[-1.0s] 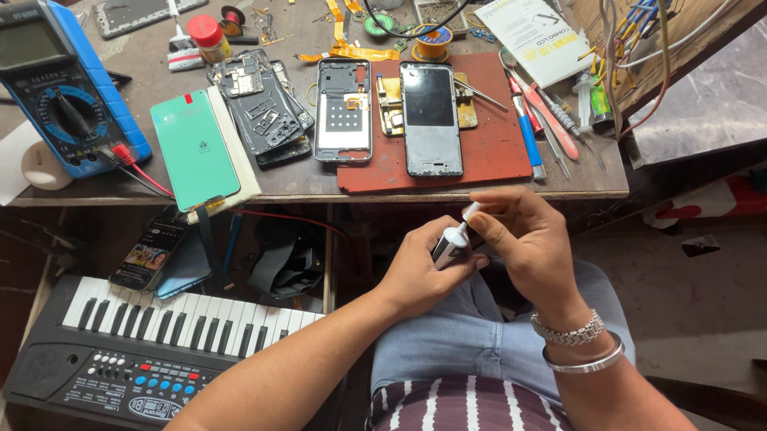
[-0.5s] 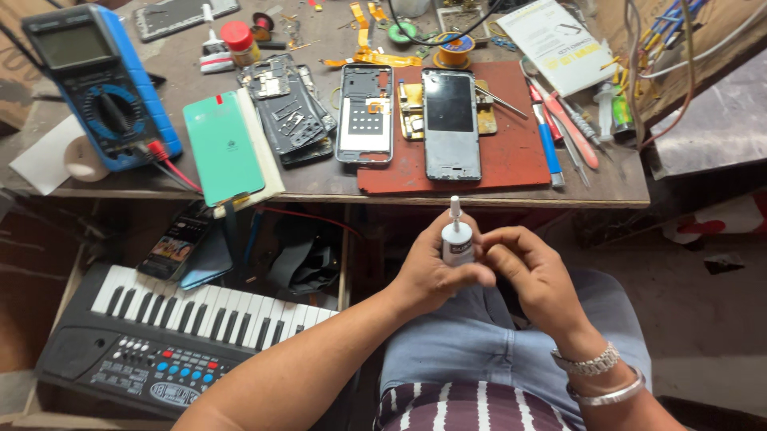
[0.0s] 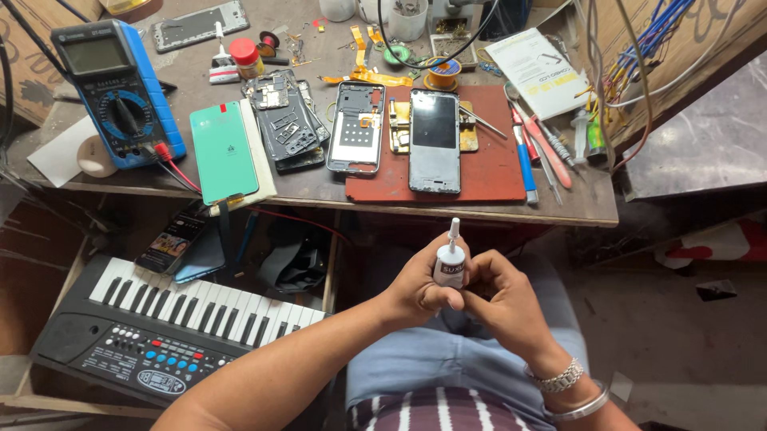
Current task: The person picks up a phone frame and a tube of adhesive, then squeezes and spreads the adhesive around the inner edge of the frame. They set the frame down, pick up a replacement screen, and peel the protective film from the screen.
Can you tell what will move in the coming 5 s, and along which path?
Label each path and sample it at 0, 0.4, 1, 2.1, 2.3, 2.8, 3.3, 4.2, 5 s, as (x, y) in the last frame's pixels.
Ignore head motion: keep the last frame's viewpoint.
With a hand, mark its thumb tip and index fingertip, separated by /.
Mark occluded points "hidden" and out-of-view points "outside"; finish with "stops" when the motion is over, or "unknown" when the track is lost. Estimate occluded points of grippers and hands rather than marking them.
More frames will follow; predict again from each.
white adhesive tube with black label: (449, 271) (466, 247) (542, 140) (529, 142) stops
replacement screen with green protective film: (223, 152) (223, 152) (223, 152) (223, 152) (223, 152) (226, 150) (216, 144) (447, 251) (448, 273)
left hand: (449, 306)/(465, 269) (472, 282)/(475, 216) (391, 255)/(389, 244) (204, 132)/(156, 129) (240, 158)/(177, 140) (250, 170)/(178, 133) (239, 152)/(206, 131) (424, 211)/(472, 241) (421, 235)/(463, 224)
right hand: (455, 293)/(464, 279) (471, 269)/(483, 245) (548, 154)/(557, 143) (560, 155)/(569, 150) (558, 155)/(567, 150) (556, 156)/(562, 150) (554, 154)/(558, 148) (557, 143)/(575, 136) (483, 230)/(504, 216)

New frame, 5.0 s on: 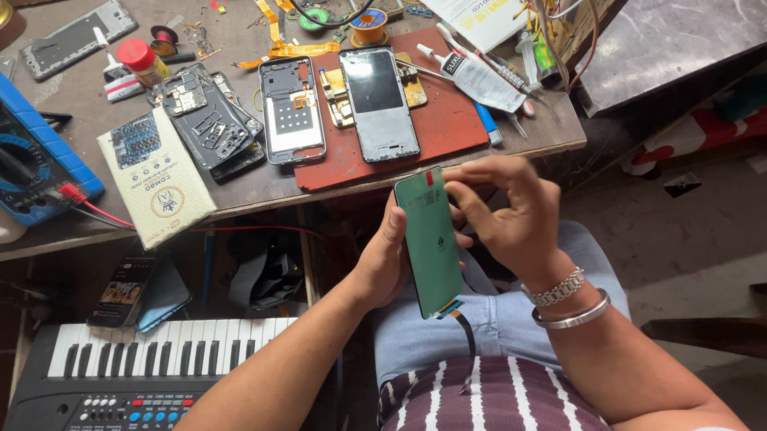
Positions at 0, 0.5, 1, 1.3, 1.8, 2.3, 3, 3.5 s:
left hand: (392, 208)/(433, 185) (411, 220)/(430, 187) (418, 223)/(433, 191) (426, 225)/(435, 189) (427, 230)/(436, 186) (429, 232)/(436, 185) (433, 230)/(436, 187) (416, 222)/(433, 181)
right hand: (456, 185)/(473, 165) (440, 190)/(455, 176) (441, 183)/(461, 178) (441, 182)/(462, 178) (446, 182)/(466, 174) (446, 183)/(464, 171) (443, 183)/(468, 172) (458, 171)/(495, 157)

